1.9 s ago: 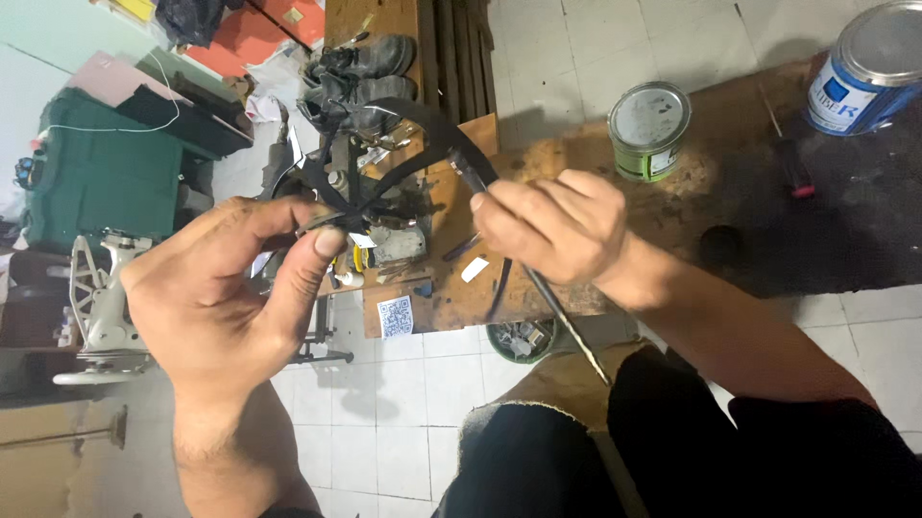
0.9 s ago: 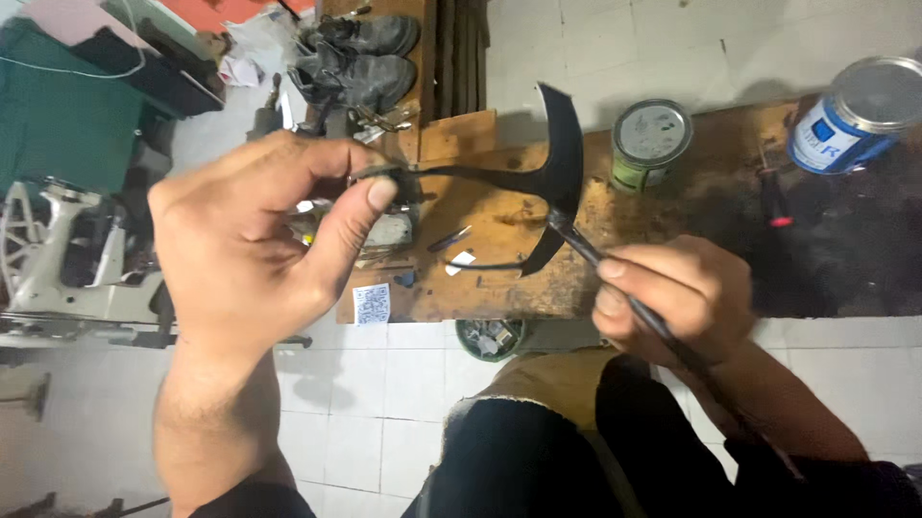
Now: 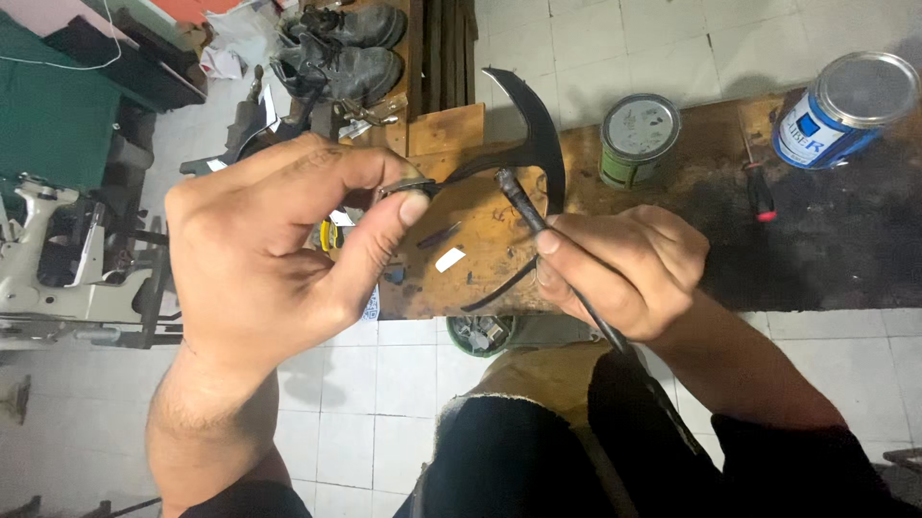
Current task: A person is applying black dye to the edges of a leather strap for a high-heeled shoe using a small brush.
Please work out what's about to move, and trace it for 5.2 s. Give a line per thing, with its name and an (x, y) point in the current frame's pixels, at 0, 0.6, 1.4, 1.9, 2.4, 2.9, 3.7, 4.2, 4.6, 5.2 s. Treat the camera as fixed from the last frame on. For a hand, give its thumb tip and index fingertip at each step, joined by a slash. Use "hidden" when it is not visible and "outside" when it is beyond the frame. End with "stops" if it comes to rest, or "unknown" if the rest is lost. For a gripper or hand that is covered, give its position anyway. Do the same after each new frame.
black leather shoe strap: (497, 158) (510, 174) (493, 132) (516, 183) (497, 207) (449, 215) (521, 201) (482, 244) (485, 234) (484, 246)
long black paintbrush: (602, 319) (585, 328) (630, 269) (697, 242) (646, 252) (640, 244) (609, 212) (587, 219) (598, 204) (636, 207)
left hand: (415, 186)/(396, 184) (422, 191)/(401, 187) (394, 152)/(373, 157) (399, 159)/(379, 160) (374, 199)/(359, 193) (342, 268)/(330, 243) (489, 207)/(485, 181) (430, 254)/(464, 217) (435, 252)/(468, 217) (398, 268)/(448, 209)
right hand: (547, 267)/(547, 242) (533, 271)/(530, 261) (580, 216)/(576, 199) (683, 191)/(671, 163) (572, 235)/(591, 206) (550, 221)/(562, 185) (535, 206)/(547, 169) (532, 215)/(555, 179) (537, 205)/(555, 163) (558, 235)/(581, 163)

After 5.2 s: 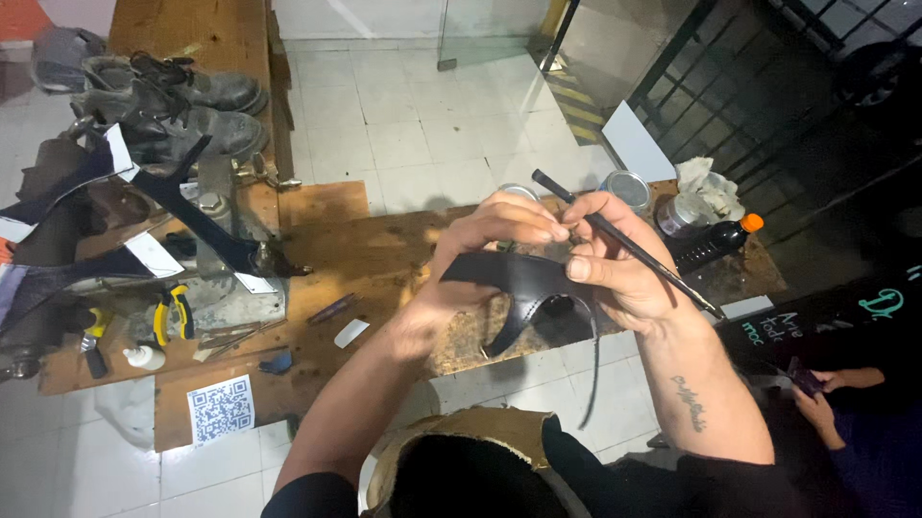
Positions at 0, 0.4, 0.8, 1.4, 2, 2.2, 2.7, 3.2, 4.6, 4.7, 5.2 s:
black leather shoe strap: (533, 278) (537, 279) (525, 267) (448, 279) (439, 301) (461, 290) (477, 292) (469, 313) (455, 299) (456, 300) (465, 298)
long black paintbrush: (627, 243) (641, 245) (741, 270) (612, 296) (596, 297) (635, 291) (678, 308) (665, 323) (660, 348) stops
left hand: (511, 292)/(549, 238) (530, 284)/(539, 261) (513, 272)/(522, 254) (420, 273)/(423, 273) (424, 337)/(422, 299) (439, 288)/(447, 286) (470, 300)/(459, 288) (472, 311)/(460, 301) (446, 308)/(434, 294) (450, 301)/(436, 295) (464, 311)/(447, 291)
right hand: (568, 270)/(571, 217) (581, 243)/(572, 212) (702, 238)/(676, 235) (587, 297)/(584, 294) (569, 296)/(570, 294) (589, 288)/(590, 282) (643, 317)/(633, 301) (591, 325)/(581, 317) (566, 318)/(563, 315) (568, 327)/(562, 313) (564, 304)/(559, 297)

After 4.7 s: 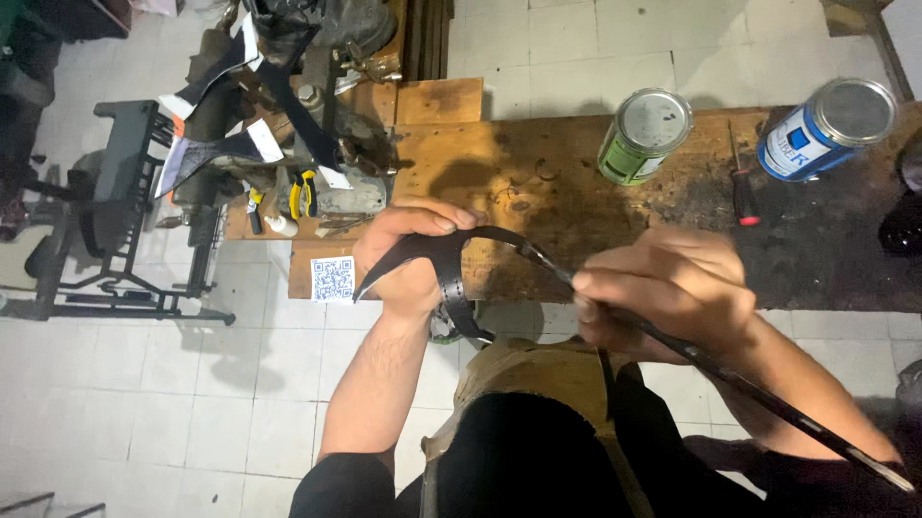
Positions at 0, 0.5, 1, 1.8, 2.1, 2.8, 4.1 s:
black leather shoe strap: (461, 240) (472, 240) (472, 231) (467, 235) (466, 239) (505, 226) (499, 233)
long black paintbrush: (709, 363) (691, 359) (722, 332) (753, 259) (733, 260) (777, 300) (741, 329)
left hand: (448, 241)/(443, 230) (457, 256)/(460, 227) (454, 249)/(457, 219) (436, 232)/(441, 227) (455, 250)/(436, 233) (487, 240)/(480, 225) (491, 234)/(481, 226)
right hand: (584, 303)/(579, 284) (582, 274)/(571, 264) (590, 279)/(586, 259) (707, 255)/(705, 252) (696, 255)/(693, 254) (792, 313)/(700, 281) (616, 280)/(619, 264)

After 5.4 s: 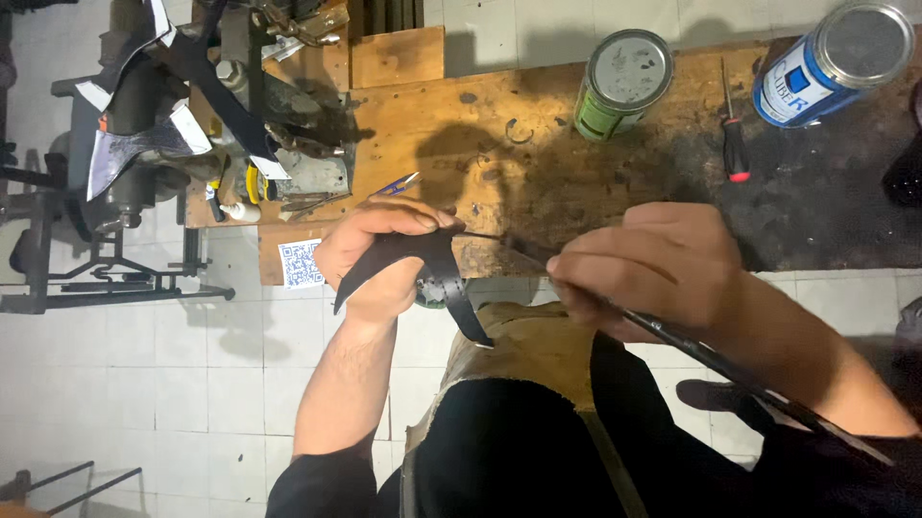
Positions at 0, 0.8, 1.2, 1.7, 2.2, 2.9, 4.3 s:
black leather shoe strap: (439, 242) (445, 245) (446, 249) (436, 246) (406, 235) (411, 226) (434, 247)
long black paintbrush: (691, 348) (685, 348) (692, 347) (684, 334) (726, 258) (610, 302) (758, 252)
left hand: (433, 243)/(425, 230) (437, 252)/(423, 230) (439, 251)/(427, 237) (422, 250)/(414, 231) (383, 233)/(377, 224) (389, 245)/(370, 189) (455, 252)/(426, 234)
right hand: (551, 280)/(558, 267) (550, 282)/(553, 266) (551, 291)/(551, 274) (568, 275)/(568, 275) (663, 223)/(650, 199) (536, 266)/(538, 253) (717, 220)/(704, 171)

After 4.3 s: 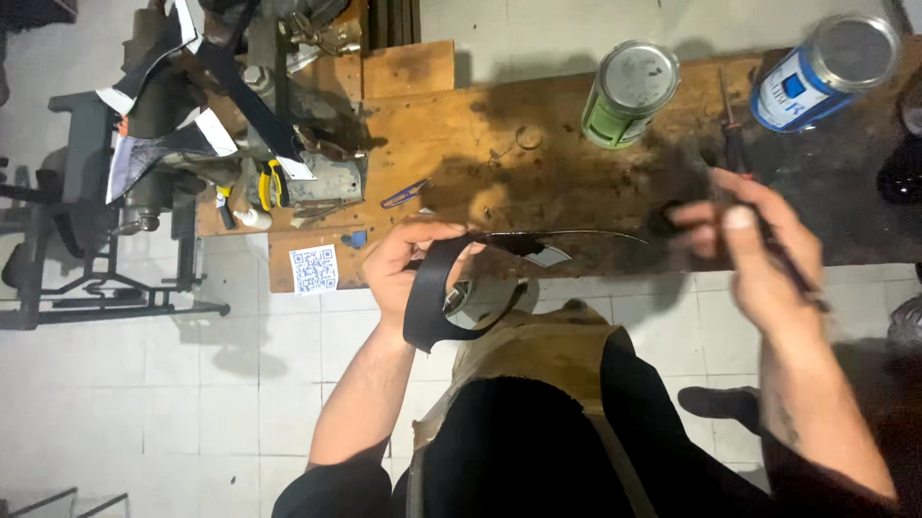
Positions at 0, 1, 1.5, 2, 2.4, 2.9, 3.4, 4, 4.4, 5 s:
black leather shoe strap: (461, 245) (440, 230) (459, 219) (463, 225) (459, 232) (462, 227) (466, 222) (476, 219) stops
long black paintbrush: (771, 245) (729, 226) (805, 240) (711, 302) (669, 281) (664, 290) (678, 283) (710, 283) (714, 285) (721, 268)
left hand: (480, 250)/(453, 232) (447, 224)/(429, 224) (468, 217)/(453, 207) (476, 225)/(457, 210) (474, 225)/(456, 214) (470, 219)/(455, 214) (467, 213)/(456, 212) (479, 220)/(463, 213) stops
right hand: (733, 214)/(713, 173) (695, 217)/(702, 217) (735, 218)/(740, 217) (654, 289)/(649, 264) (574, 267)/(565, 247) (571, 267)/(561, 249) (583, 251)/(579, 227) (602, 240)/(593, 233) (596, 244)/(583, 233) (605, 224)/(595, 221)

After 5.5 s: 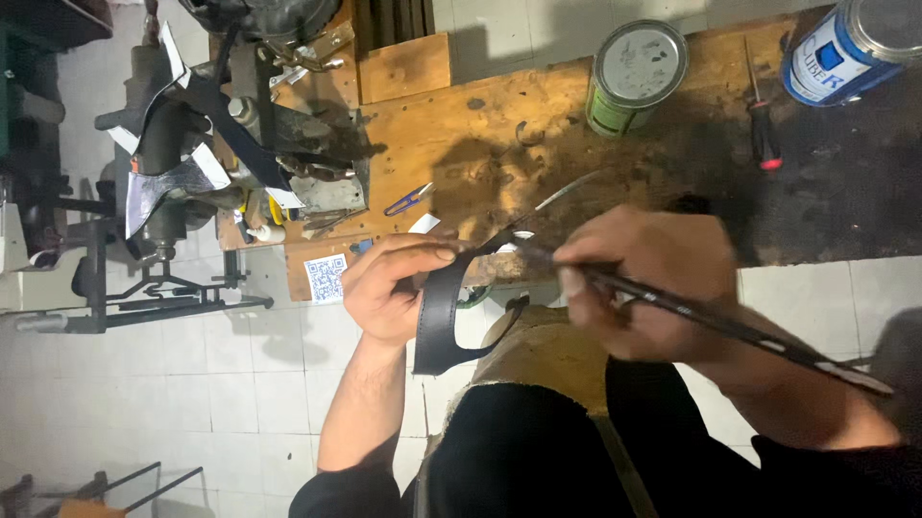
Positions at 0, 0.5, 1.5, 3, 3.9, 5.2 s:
black leather shoe strap: (457, 265) (443, 263) (375, 303) (406, 326) (418, 328) (409, 300)
long black paintbrush: (699, 315) (764, 287) (805, 307) (700, 397) (727, 408) (760, 218)
left hand: (459, 265)/(444, 256) (447, 261)/(432, 253) (382, 307)/(355, 300) (384, 331)/(388, 337) (382, 341)/(400, 341) (399, 287)/(380, 299)
right hand: (567, 274)/(559, 258) (656, 249)/(655, 235) (828, 286)/(777, 262) (565, 329)/(554, 324) (586, 329)/(584, 314) (720, 212)/(714, 212)

